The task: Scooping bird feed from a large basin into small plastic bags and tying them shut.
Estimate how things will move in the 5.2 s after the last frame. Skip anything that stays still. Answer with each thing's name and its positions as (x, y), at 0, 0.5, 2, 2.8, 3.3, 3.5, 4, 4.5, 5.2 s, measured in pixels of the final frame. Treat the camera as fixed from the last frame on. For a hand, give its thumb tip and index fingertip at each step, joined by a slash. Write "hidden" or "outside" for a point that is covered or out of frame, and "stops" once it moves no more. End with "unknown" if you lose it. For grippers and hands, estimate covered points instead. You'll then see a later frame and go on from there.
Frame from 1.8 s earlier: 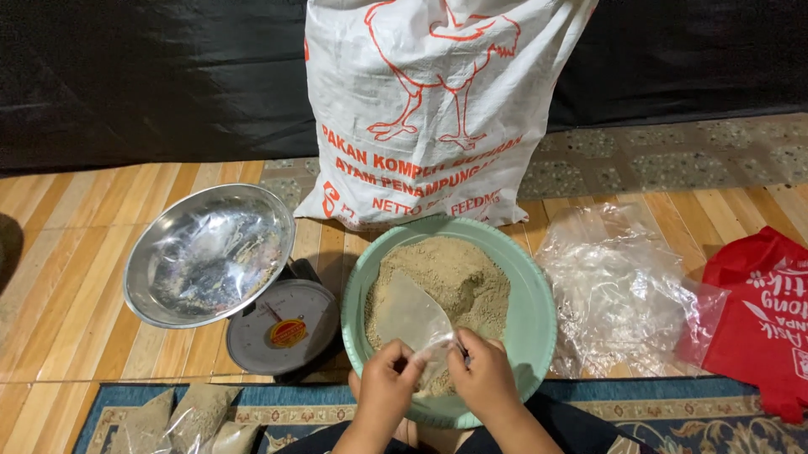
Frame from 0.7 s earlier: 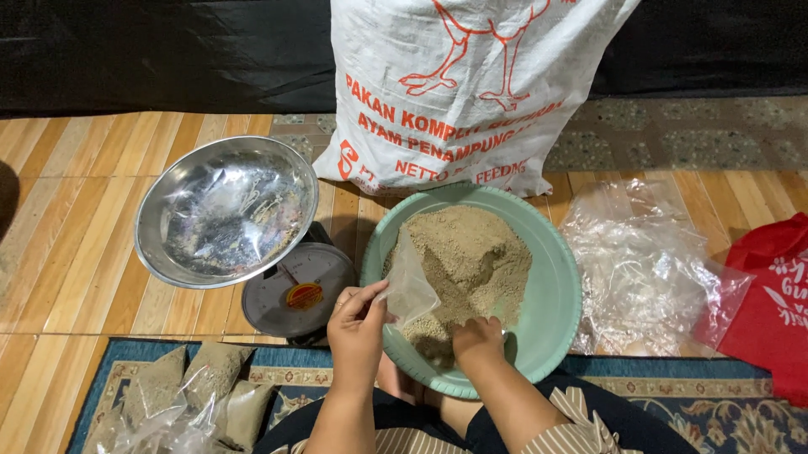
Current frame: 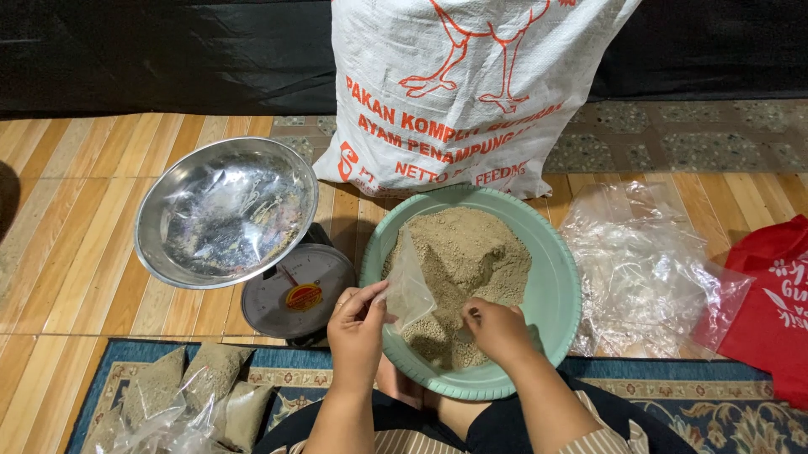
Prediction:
small clear plastic bag: (407, 289) (411, 289) (422, 297) (430, 297) (440, 321) (426, 314) (410, 310) (413, 314) (418, 309)
metal spoon: hidden (471, 359) (478, 322) (515, 315) (491, 321) (540, 285) (477, 310) (470, 302) (492, 305)
left hand: (383, 299)/(388, 286) (388, 299)/(393, 286) (403, 306)/(408, 289) (432, 318)/(437, 302) (419, 315)/(422, 299) (404, 307)/(408, 292) (388, 300)/(394, 287) (391, 302)/(398, 291) (398, 300)/(403, 290)
right hand: (469, 324)/(466, 320) (489, 367)/(485, 358) (498, 303)/(487, 313) (556, 292)/(541, 300) (527, 339)/(524, 331) (592, 299)/(578, 292) (494, 313)/(480, 305) (495, 316)/(475, 299) (513, 304)/(498, 299)

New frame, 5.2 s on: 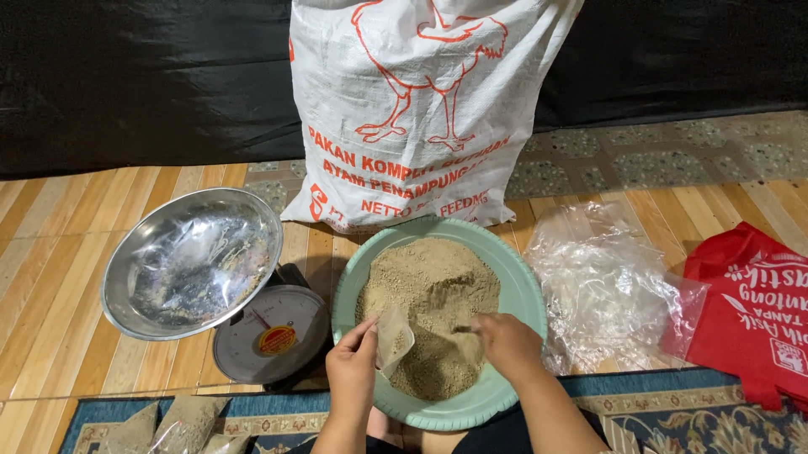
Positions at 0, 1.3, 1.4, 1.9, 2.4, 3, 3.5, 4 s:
small clear plastic bag: (393, 339) (394, 338) (392, 339) (396, 339) (398, 339) (410, 343) (409, 348) (405, 341)
metal spoon: (467, 329) (459, 337) (457, 329) (462, 341) (458, 345) (472, 327) (454, 333) (487, 315)
left hand: (372, 332)/(377, 321) (373, 331)/(379, 321) (372, 332)/(378, 321) (377, 332)/(381, 320) (379, 332)/(383, 321) (393, 339)/(396, 326) (386, 334)/(391, 324) (384, 334)/(388, 324)
right hand: (486, 326)/(473, 322) (465, 327)/(460, 328) (472, 319)/(468, 318) (474, 319)/(466, 333) (484, 309)/(472, 323) (513, 299)/(496, 308) (489, 345)/(487, 346) (498, 309)/(493, 304)

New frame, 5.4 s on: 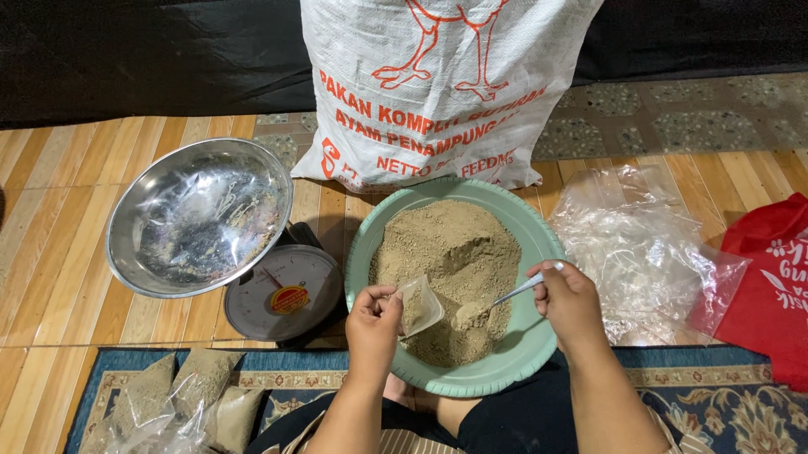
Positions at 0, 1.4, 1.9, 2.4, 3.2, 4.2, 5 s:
small clear plastic bag: (418, 308) (416, 309) (419, 306) (416, 307) (425, 306) (432, 318) (429, 315)
metal spoon: (505, 298) (506, 269) (498, 294) (487, 306) (516, 284) (523, 279) (493, 313)
right hand: (547, 269)/(531, 273) (520, 284)/(508, 272) (516, 284)/(506, 280) (511, 281)/(500, 290) (572, 264)/(553, 266) (541, 271)/(533, 267) (507, 285)/(501, 300)

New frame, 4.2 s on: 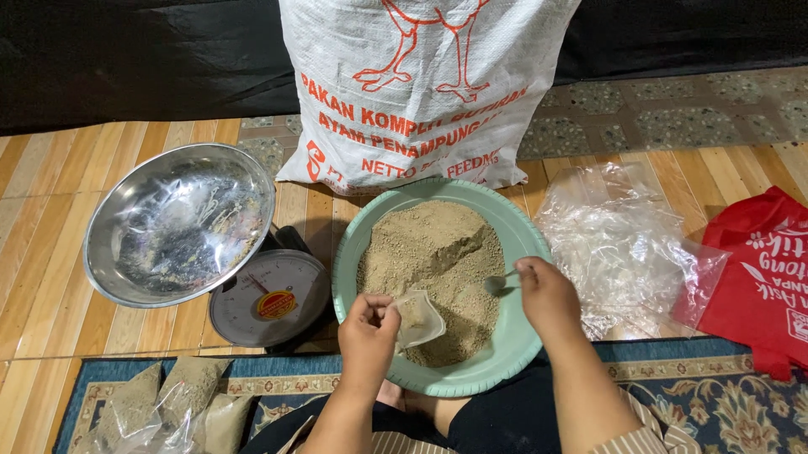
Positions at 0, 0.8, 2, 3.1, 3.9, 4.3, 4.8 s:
small clear plastic bag: (418, 319) (415, 316) (419, 316) (414, 323) (403, 313) (398, 306) (412, 323)
metal spoon: (508, 277) (479, 311) (486, 294) (489, 274) (477, 309) (478, 311) (490, 312)
left hand: (392, 312)/(391, 305) (392, 306)/(393, 302) (399, 306)/(399, 301) (399, 324)/(403, 315) (385, 312)/(365, 297) (378, 313)/(364, 299) (389, 309)/(388, 303)
right hand: (525, 269)/(517, 265) (493, 284)/(487, 299) (529, 270)/(513, 274) (501, 283)/(492, 272) (490, 291)/(483, 301) (496, 281)/(488, 295) (518, 276)/(506, 288)

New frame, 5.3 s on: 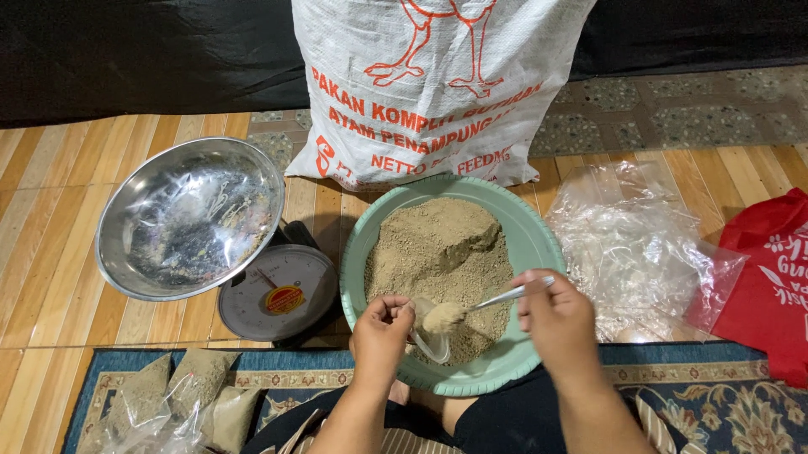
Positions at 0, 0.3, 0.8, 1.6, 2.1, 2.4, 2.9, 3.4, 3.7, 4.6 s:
small clear plastic bag: (428, 330) (428, 324) (432, 338) (420, 321) (418, 314) (421, 314) (427, 316) (430, 315) (423, 306) (422, 309)
metal spoon: (490, 301) (452, 302) (471, 315) (488, 300) (487, 306) (490, 306) (503, 301) (473, 299) (520, 269) (499, 311)
left hand: (409, 310)/(408, 305) (411, 318)/(404, 303) (409, 332)/(418, 314) (397, 307)/(396, 312) (398, 304)/(396, 309) (399, 303)/(397, 309) (409, 306)/(405, 313) (405, 300)/(404, 304) (399, 300)/(400, 304) (398, 300)/(398, 301)
right hand: (527, 283)/(513, 285) (464, 321)/(457, 312) (497, 320)/(491, 314) (502, 286)/(496, 294) (506, 281)/(498, 293) (520, 276)/(506, 285) (546, 267)/(533, 274) (508, 312)/(503, 310) (545, 268)/(537, 257) (517, 289)/(511, 296)

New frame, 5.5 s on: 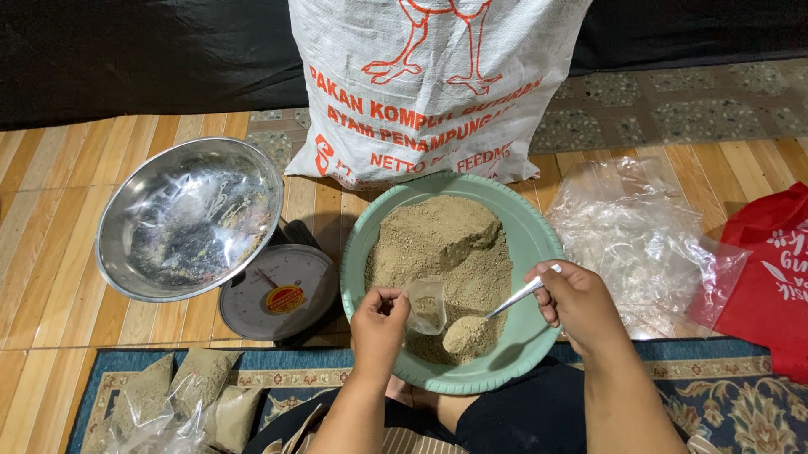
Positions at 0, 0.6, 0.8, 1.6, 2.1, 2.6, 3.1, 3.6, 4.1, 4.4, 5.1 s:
metal spoon: (505, 305) (463, 296) (518, 264) (500, 263) (508, 255) (503, 257) (473, 310) (476, 306) (484, 303) (497, 300) (437, 304)
left hand: (403, 298)/(403, 300) (404, 301)/(403, 301) (410, 307)/(402, 301) (388, 302)/(387, 303) (388, 299)/(385, 301) (386, 299)/(383, 300) (386, 301)/(385, 303) (386, 299)/(385, 301) (385, 296)/(386, 300) (390, 296)/(388, 301) (399, 303)/(395, 305)
right hand: (543, 269)/(529, 277) (492, 307)/(485, 297) (550, 269)/(547, 264) (511, 276)/(505, 267) (516, 275)/(512, 266) (508, 272)/(495, 262) (483, 304)/(473, 292) (482, 293)/(482, 298) (504, 275)/(497, 289) (528, 264)/(514, 278) (461, 310)/(452, 297)

